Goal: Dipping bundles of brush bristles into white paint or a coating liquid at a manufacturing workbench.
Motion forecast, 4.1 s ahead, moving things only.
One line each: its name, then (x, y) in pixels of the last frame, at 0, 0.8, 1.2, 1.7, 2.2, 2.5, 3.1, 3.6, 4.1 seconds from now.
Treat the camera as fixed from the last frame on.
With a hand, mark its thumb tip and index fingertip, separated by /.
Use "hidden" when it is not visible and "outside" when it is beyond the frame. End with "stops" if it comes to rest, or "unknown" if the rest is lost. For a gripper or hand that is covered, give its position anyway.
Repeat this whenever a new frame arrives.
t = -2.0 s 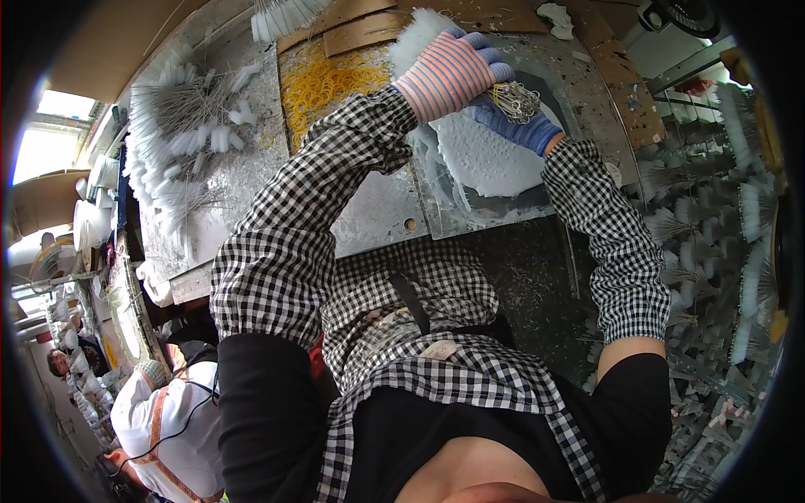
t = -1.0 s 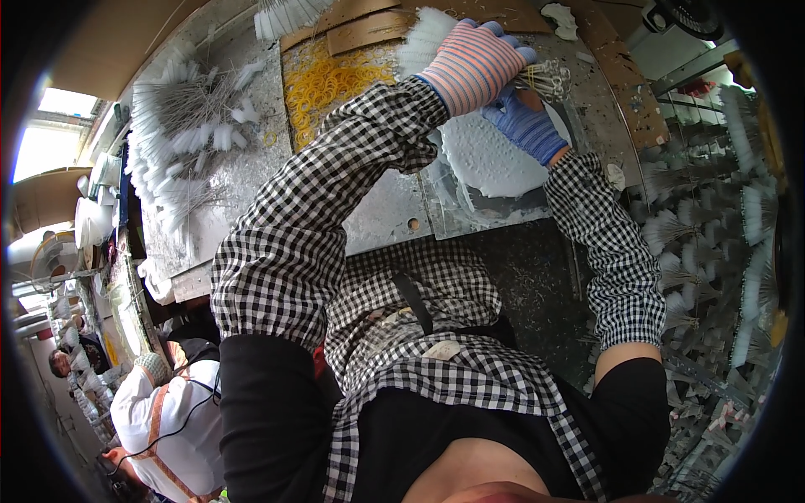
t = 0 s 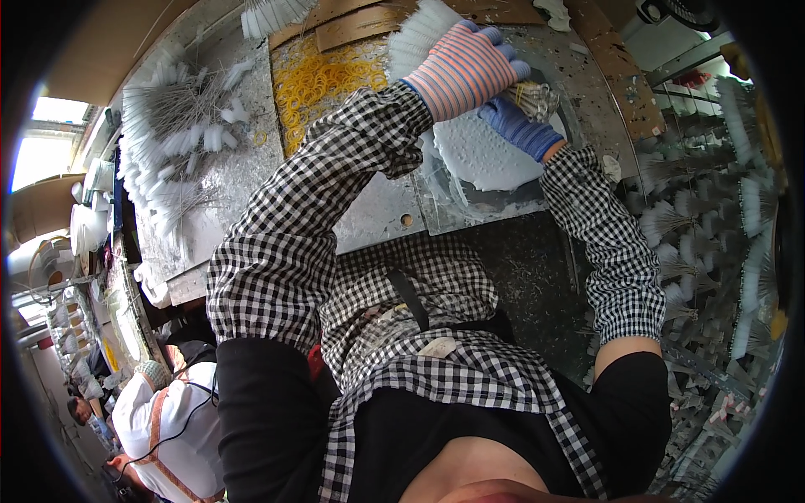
bundle of white-bristled wire brushes: (463, 67) (440, 80) (394, 146) (360, 208) (334, 205) (331, 155) (385, 109) (461, 91) (475, 104)
left hand: (488, 81)/(515, 63) (483, 66)/(491, 56) (343, 154)/(387, 125) (346, 178)/(391, 157) (278, 185)/(322, 148) (320, 125)/(313, 98) (399, 74)/(395, 56) (475, 85)/(497, 48) (479, 102)/(499, 76)
right hand: (469, 107)/(471, 93) (531, 107)/(532, 80) (551, 115)/(538, 104) (519, 194)/(519, 177) (471, 203)/(465, 185) (410, 181)/(405, 155) (415, 159)/(431, 130) (467, 114)/(463, 87) (464, 128)/(460, 111)

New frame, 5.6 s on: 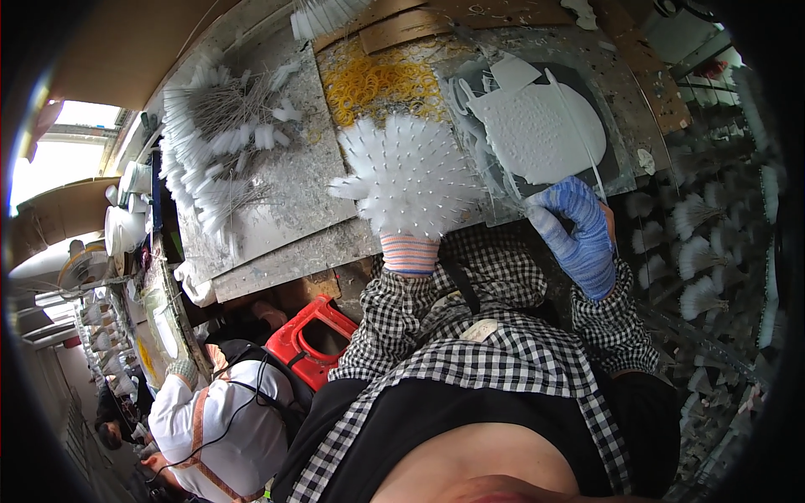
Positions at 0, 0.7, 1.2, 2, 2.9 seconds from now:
bundle of white-bristled wire brushes: (405, 179) (437, 122) (449, 103) (496, 95) hidden
left hand: (446, 202)/(431, 179) (427, 105)/(439, 75) (454, 53)/(466, 60) (510, 53)/(516, 16) (528, 88)/(552, 63)
right hand: (532, 213)/(536, 203) (522, 181)/(522, 159) (474, 153)/(488, 131) (501, 108)/(492, 85) (509, 96)/(502, 70)

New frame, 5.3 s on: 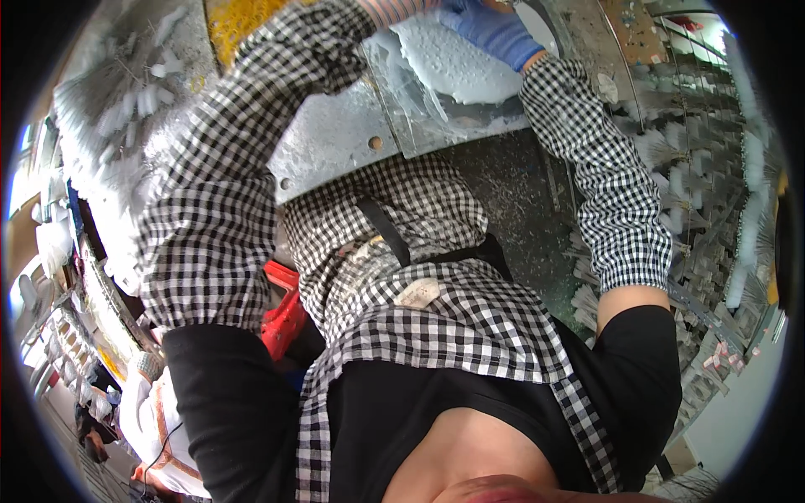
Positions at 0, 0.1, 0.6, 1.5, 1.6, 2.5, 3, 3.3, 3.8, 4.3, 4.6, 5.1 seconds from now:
bundle of white-bristled wire brushes: hidden outside (325, 85) (304, 97) (303, 98) (289, 98) (340, 33) (404, 3) outside (459, 3) outside (167, 177)
left hand: outside outside (290, 123)/(321, 91) (302, 142)/(320, 122) (288, 144)/(308, 120) (247, 93)/(274, 79) (330, 29)/(340, 23) outside outside outside outside (179, 201)/(176, 177)
right hand: (432, 7)/outside (434, 13)/outside (519, 145)/(531, 128) (485, 156)/(491, 140) (485, 155)/(491, 140) (362, 110)/(342, 81) (383, 65)/(389, 48) (438, 21)/(433, 2) (442, 22)/outside (438, 19)/outside (434, 19)/(435, 4) (421, 149)/(417, 134)

